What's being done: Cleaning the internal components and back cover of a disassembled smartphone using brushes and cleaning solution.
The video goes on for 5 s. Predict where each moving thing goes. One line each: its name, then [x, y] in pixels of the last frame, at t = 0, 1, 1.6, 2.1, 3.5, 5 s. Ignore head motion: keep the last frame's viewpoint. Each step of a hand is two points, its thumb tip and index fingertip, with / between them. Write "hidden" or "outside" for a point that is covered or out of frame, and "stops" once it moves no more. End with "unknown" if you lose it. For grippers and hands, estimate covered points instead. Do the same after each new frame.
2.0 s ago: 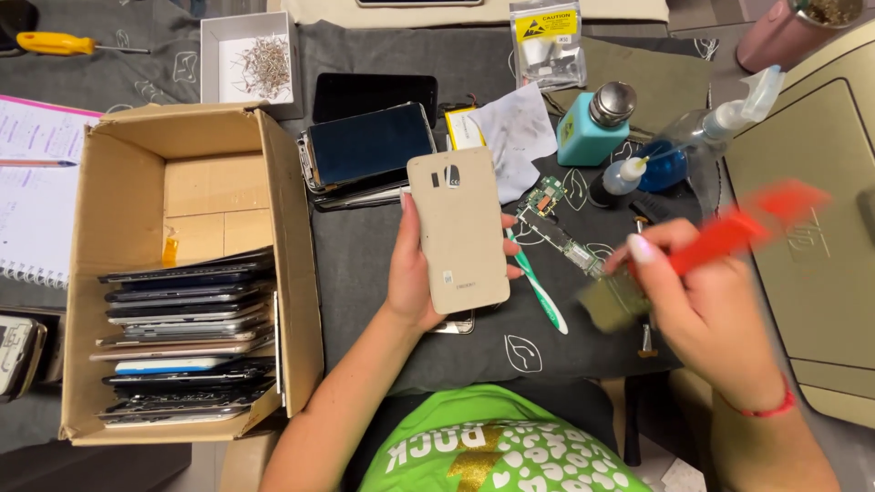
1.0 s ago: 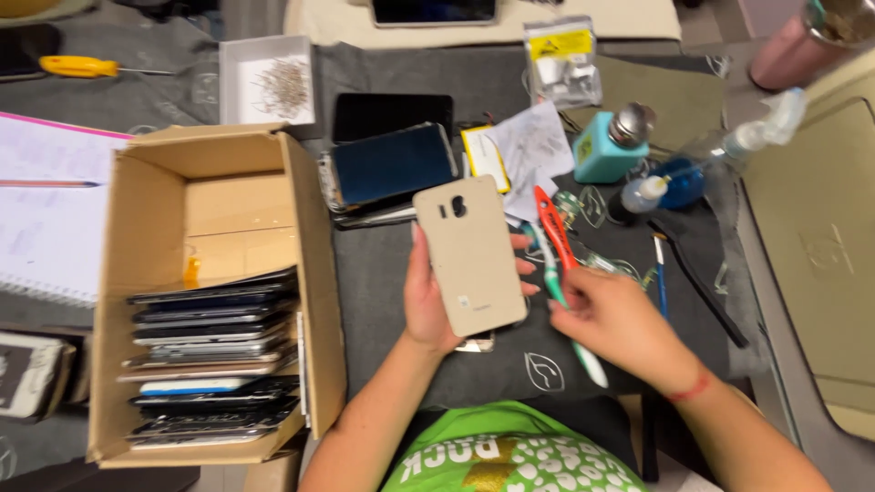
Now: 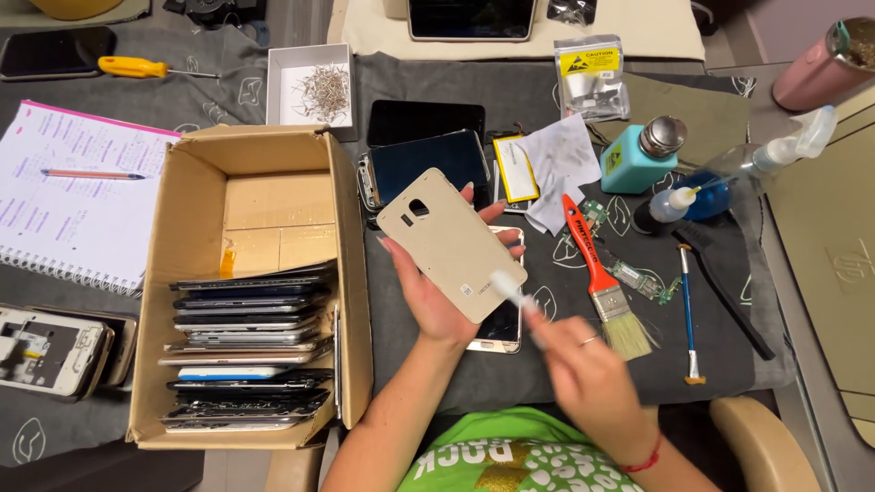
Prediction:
gold phone back cover: [451, 246] [444, 243] [441, 290] [443, 270] [464, 257] [480, 264]
green and white toothbrush: [540, 320] [555, 297] [513, 315] [492, 320] [501, 325] [485, 313]
left hand: [384, 241]/[470, 189] [380, 241]/[465, 194] [396, 245]/[474, 210] [439, 237]/[454, 240] [385, 239]/[476, 208] [408, 241]/[499, 215]
right hand: [555, 345]/[528, 312] [566, 315]/[543, 286] [522, 335]/[496, 305] [495, 337]/[478, 310] [518, 346]/[480, 319] [497, 334]/[462, 306]

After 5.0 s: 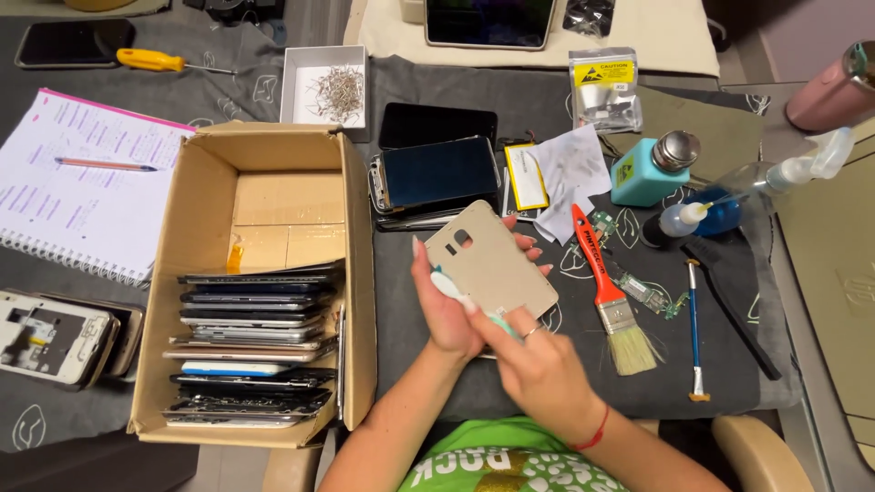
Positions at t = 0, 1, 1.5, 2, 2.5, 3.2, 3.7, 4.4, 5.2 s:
gold phone back cover: [489, 268] [489, 269] [487, 259] [488, 268] [493, 282] [496, 288] [496, 285] [489, 281] [455, 270]
green and white toothbrush: [492, 317] [589, 47] outside outside [539, 274] [513, 306] [511, 327] [513, 316] [543, 355]
left hand: [418, 242]/[511, 219] [413, 242]/[513, 222] [410, 230]/[512, 217] [410, 238]/[514, 224] [416, 250]/[511, 226] [427, 251]/[522, 239] [430, 247]/[523, 236] [420, 245]/[515, 230] [368, 250]/[460, 216]
right hand: [503, 339]/[469, 309] [539, 57]/[572, 54] outside outside [552, 290]/[534, 257] [536, 333]/[488, 290] [531, 342]/[487, 310] [529, 331]/[500, 302] [560, 364]/[525, 340]

